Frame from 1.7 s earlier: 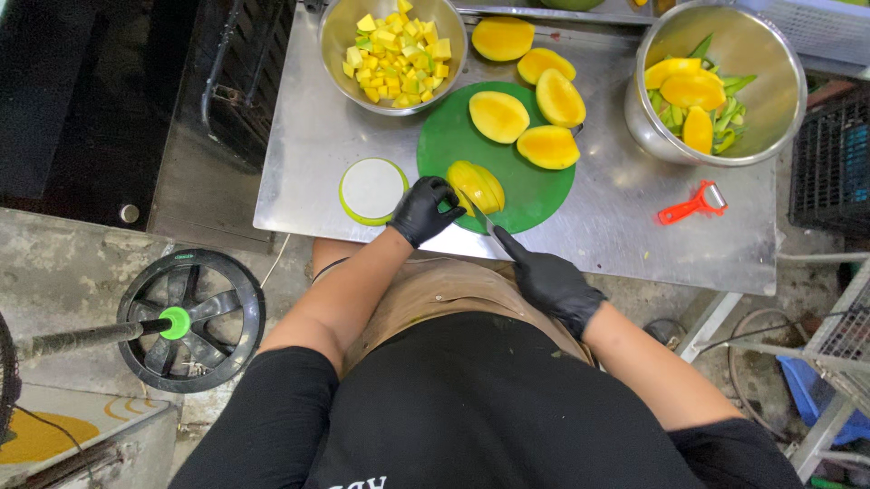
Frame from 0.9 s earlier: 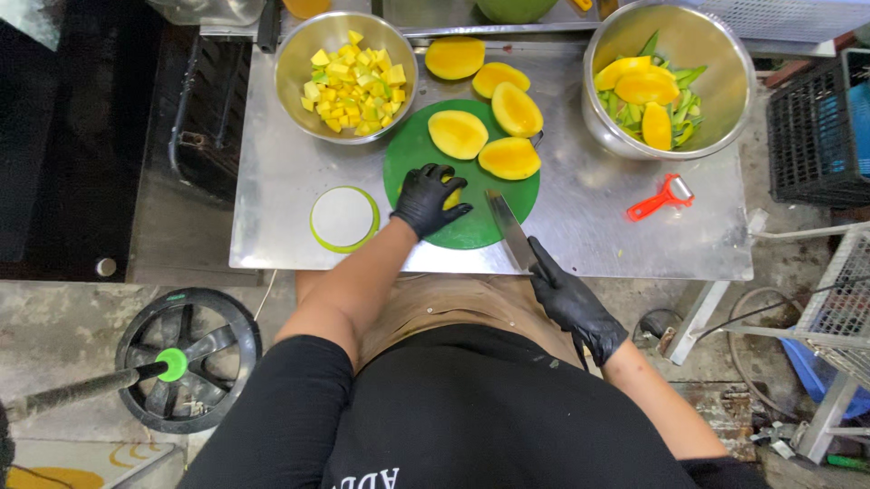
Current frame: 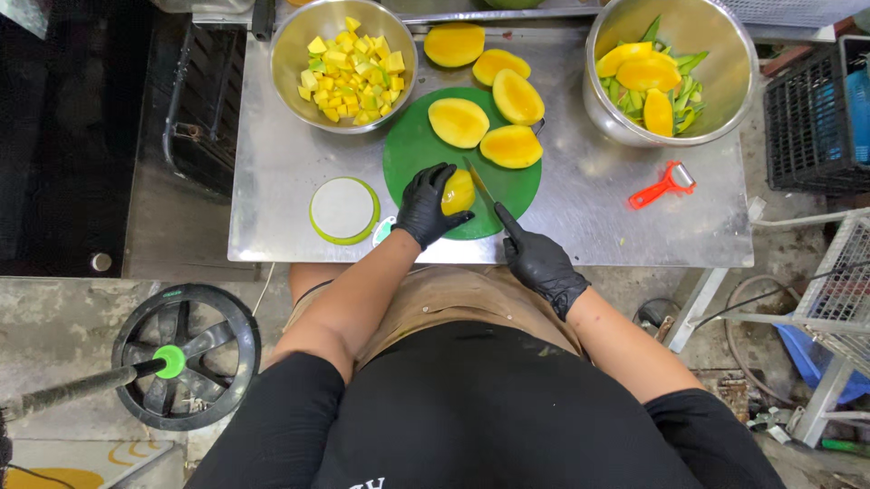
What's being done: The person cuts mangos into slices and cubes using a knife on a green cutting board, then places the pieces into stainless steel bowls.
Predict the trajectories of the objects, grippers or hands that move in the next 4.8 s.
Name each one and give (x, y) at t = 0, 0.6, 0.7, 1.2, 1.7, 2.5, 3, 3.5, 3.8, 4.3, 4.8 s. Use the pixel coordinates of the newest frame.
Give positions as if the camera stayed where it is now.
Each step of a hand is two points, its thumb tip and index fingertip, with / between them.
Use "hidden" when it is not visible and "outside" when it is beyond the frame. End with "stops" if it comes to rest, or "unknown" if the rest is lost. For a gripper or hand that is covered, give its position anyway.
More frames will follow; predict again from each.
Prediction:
kitchen knife with black handle: (491, 202) (484, 206) (479, 205) (471, 192) (460, 192) (452, 200) (446, 200) (453, 207) (482, 204) (532, 224) (494, 229)
peeled mango half: (457, 193) (457, 193) (456, 193) (457, 192) (453, 193) (451, 189) (450, 192) (457, 181) (473, 190) (486, 195) (485, 195)
left hand: (467, 221)/(454, 171) (466, 213)/(443, 170) (467, 215)/(443, 172) (459, 219)/(437, 175) (453, 219)/(432, 176) (443, 220)/(422, 182) (439, 220)/(422, 188) (444, 208)/(426, 184) (457, 217)/(440, 195) (498, 218)/(493, 171) (498, 209)/(493, 176)
right hand: (507, 246)/(499, 203) (506, 254)/(499, 209) (504, 253)/(494, 208) (498, 241)/(487, 196) (484, 238)/(472, 197) (486, 248)/(469, 204) (473, 243)/(460, 201) (481, 249)/(461, 206) (501, 243)/(491, 202) (550, 251)/(550, 225) (508, 242)/(503, 216)

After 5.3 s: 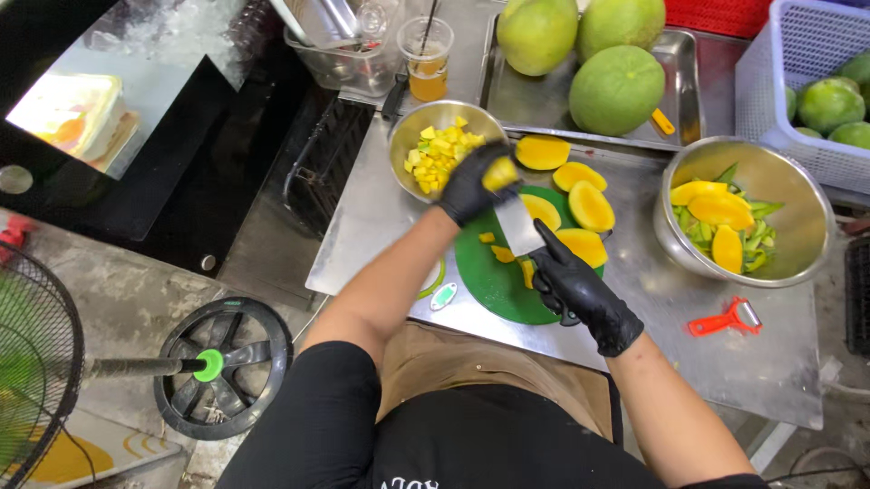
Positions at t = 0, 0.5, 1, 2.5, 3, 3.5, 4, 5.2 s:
kitchen knife with black handle: (521, 231) (571, 318) (515, 289) (589, 297) (591, 300) (609, 304) (596, 306) (508, 246)
peeled mango half: (499, 174) (522, 258) (510, 243) hidden hidden hidden hidden hidden
peeled mango half: (541, 212) (541, 212) (541, 212) (541, 212) (541, 212) (535, 198) (514, 232) (492, 254)
left hand: (514, 188)/(505, 151) (506, 248)/(490, 213) (517, 253)/(511, 225) (515, 317)/(534, 284) (478, 209)/(482, 188) (533, 221)/(528, 171) (501, 243)/(514, 227) (490, 279)/(495, 258)
right hand: (537, 257)/(535, 224) (585, 351)/(584, 320) (516, 300)/(524, 278) (594, 336)/(603, 306) (598, 337)/(606, 312) (614, 348)/(625, 318) (598, 356)/(610, 322) (524, 283)/(518, 245)

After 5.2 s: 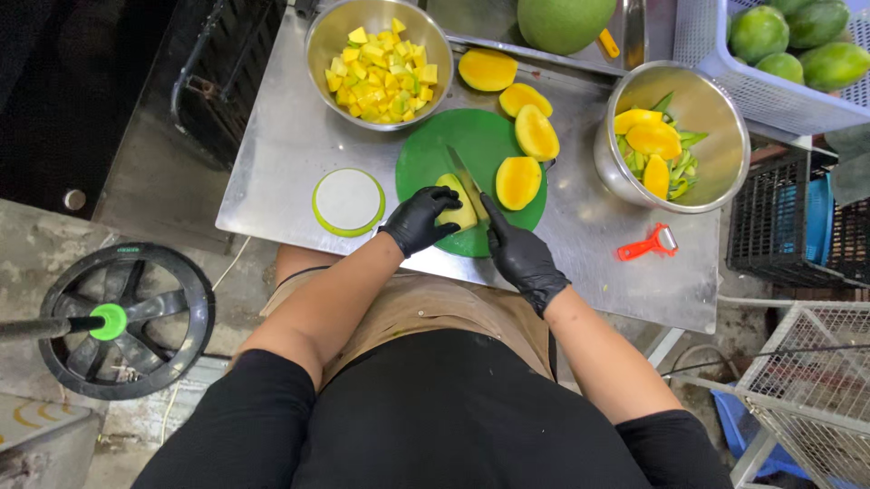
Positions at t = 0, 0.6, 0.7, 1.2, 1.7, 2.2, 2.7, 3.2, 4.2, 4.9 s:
kitchen knife with black handle: (474, 194) (482, 204) (482, 202) (474, 205) (471, 208) (466, 212) (461, 217) (456, 223) (468, 233) (461, 224)
peeled mango half: (457, 202) (472, 214) (462, 214) (460, 202) (462, 212) (465, 210) (464, 208) (464, 212) (462, 205) (460, 202)
left hand: (453, 228)/(458, 206) (467, 228)/(504, 186) (460, 233)/(495, 186) (449, 221)/(451, 167) (445, 218)/(466, 196) (442, 214)/(466, 192) (440, 214)/(458, 197) (440, 212)/(458, 197) (444, 227)/(473, 183) (437, 216)/(443, 183)
right hand: (491, 233)/(486, 193) (490, 238)/(483, 197) (490, 236)/(484, 197) (496, 258)/(490, 215) (490, 251)/(481, 209) (485, 259)/(477, 216) (487, 271)/(479, 226) (479, 276)/(468, 227) (494, 283)/(483, 241) (494, 277)/(479, 235)

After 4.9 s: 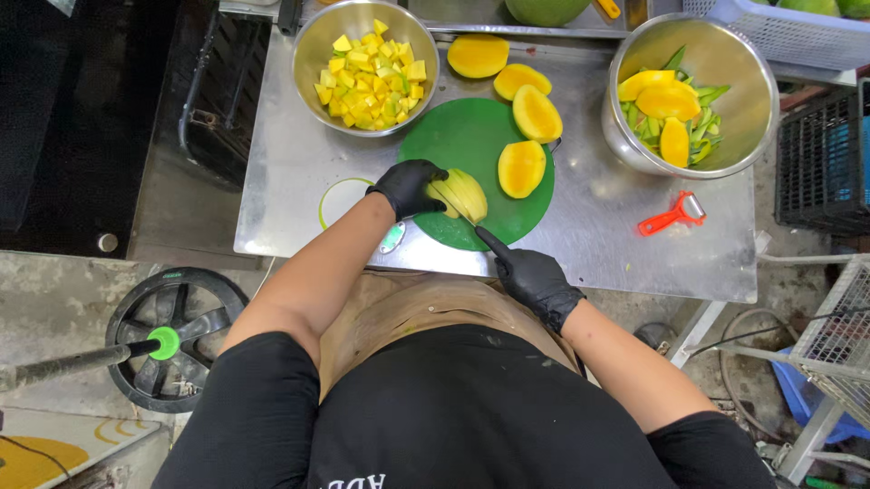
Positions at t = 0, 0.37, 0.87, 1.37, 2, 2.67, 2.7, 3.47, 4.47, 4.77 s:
kitchen knife with black handle: (462, 216) (479, 217) (521, 225) (556, 248) (516, 215) (503, 204) (504, 200) (483, 195) (465, 177) (467, 171)
peeled mango half: (459, 194) (472, 193) (477, 197) (480, 178) (464, 186) stops
left hand: (440, 210)/(443, 176) (450, 201)/(457, 171) (458, 207)/(493, 165) (481, 205)/(503, 178) (471, 216)/(466, 158) (468, 217)/(466, 165) (468, 217)/(466, 166) (472, 219)/(456, 165) (468, 213)/(447, 164) (467, 214)/(444, 164)
right hand: (501, 266)/(481, 225) (506, 263)/(492, 223) (545, 282)/(541, 239) (566, 290)/(574, 252) (530, 260)/(531, 217) (518, 250)/(516, 208) (516, 248)/(515, 207) (505, 249)/(502, 204) (486, 229)/(475, 188) (486, 222)/(481, 182)

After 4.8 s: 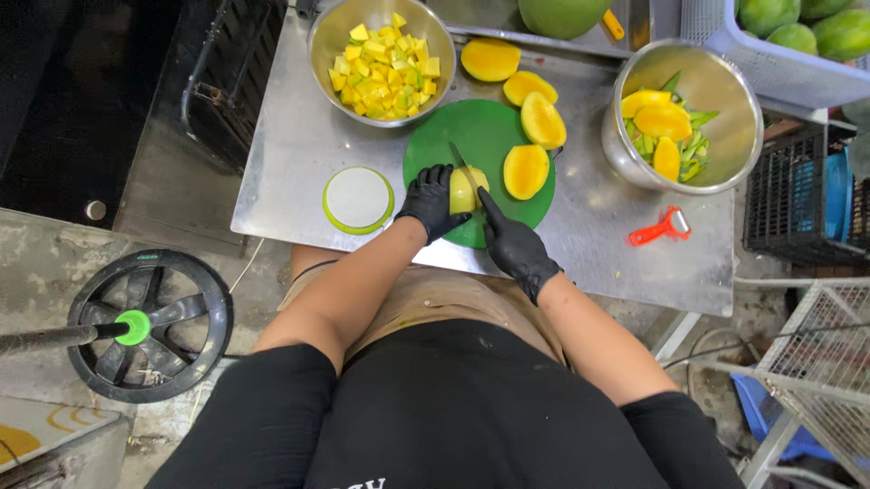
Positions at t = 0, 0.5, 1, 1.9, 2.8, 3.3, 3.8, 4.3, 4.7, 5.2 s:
kitchen knife with black handle: (470, 177) (472, 174) (467, 177) (461, 166) (448, 170) (451, 164) (440, 179) (442, 165) (437, 176) (459, 176)
peeled mango half: (468, 189) (466, 185) (465, 187) (466, 185) (462, 185) (457, 182) (462, 186) (462, 181) (462, 183) (490, 183)
left hand: (466, 219)/(447, 167) (461, 217)/(444, 168) (461, 214)/(442, 167) (459, 212)/(441, 165) (453, 211)/(436, 171) (445, 209)/(426, 167) (441, 207)/(431, 186) (439, 207)/(432, 184) (436, 203)/(429, 187) (460, 201)/(453, 183)
right hand: (486, 228)/(483, 188) (490, 226)/(487, 184) (488, 231)/(485, 189) (485, 219)/(480, 177) (472, 228)/(462, 186) (475, 216)/(468, 174) (465, 233)/(453, 192) (466, 215)/(459, 177) (466, 228)/(454, 187) (475, 224)/(468, 183)

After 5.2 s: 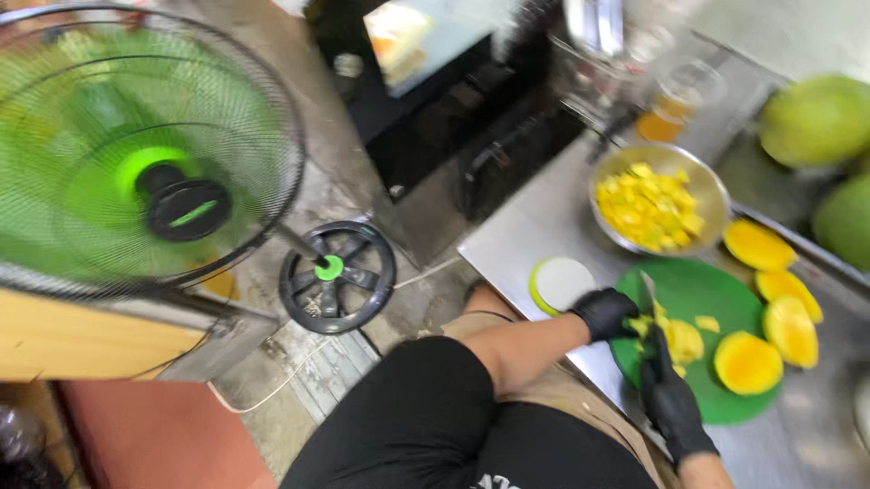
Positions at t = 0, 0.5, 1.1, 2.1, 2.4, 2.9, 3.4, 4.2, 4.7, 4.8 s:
kitchen knife with black handle: (654, 312) (660, 317) (667, 323) (695, 367) (694, 434) (648, 371) (662, 333) (667, 222) (770, 380) (733, 395)
peeled mango half: (676, 340) (677, 341) (665, 338) (653, 324) (661, 334) (667, 329) (677, 291) (664, 322) stops
left hand: (634, 336)/(636, 317) (680, 383)/(710, 361) (662, 402)/(711, 365) (631, 401)/(689, 352) (641, 373)/(647, 289) (671, 350)/(682, 316) (687, 304)/(696, 270) (591, 203)/(597, 204) (701, 294)/(692, 249) (703, 297)/(703, 269)
right hand: (643, 362)/(658, 324) (684, 394)/(678, 361) (699, 400)/(705, 371) (706, 410)/(701, 395) (709, 486)/(705, 467) (652, 390)/(656, 376) (670, 347)/(674, 334) (661, 278)/(670, 252) (753, 436)/(755, 419) (727, 454)/(734, 434)

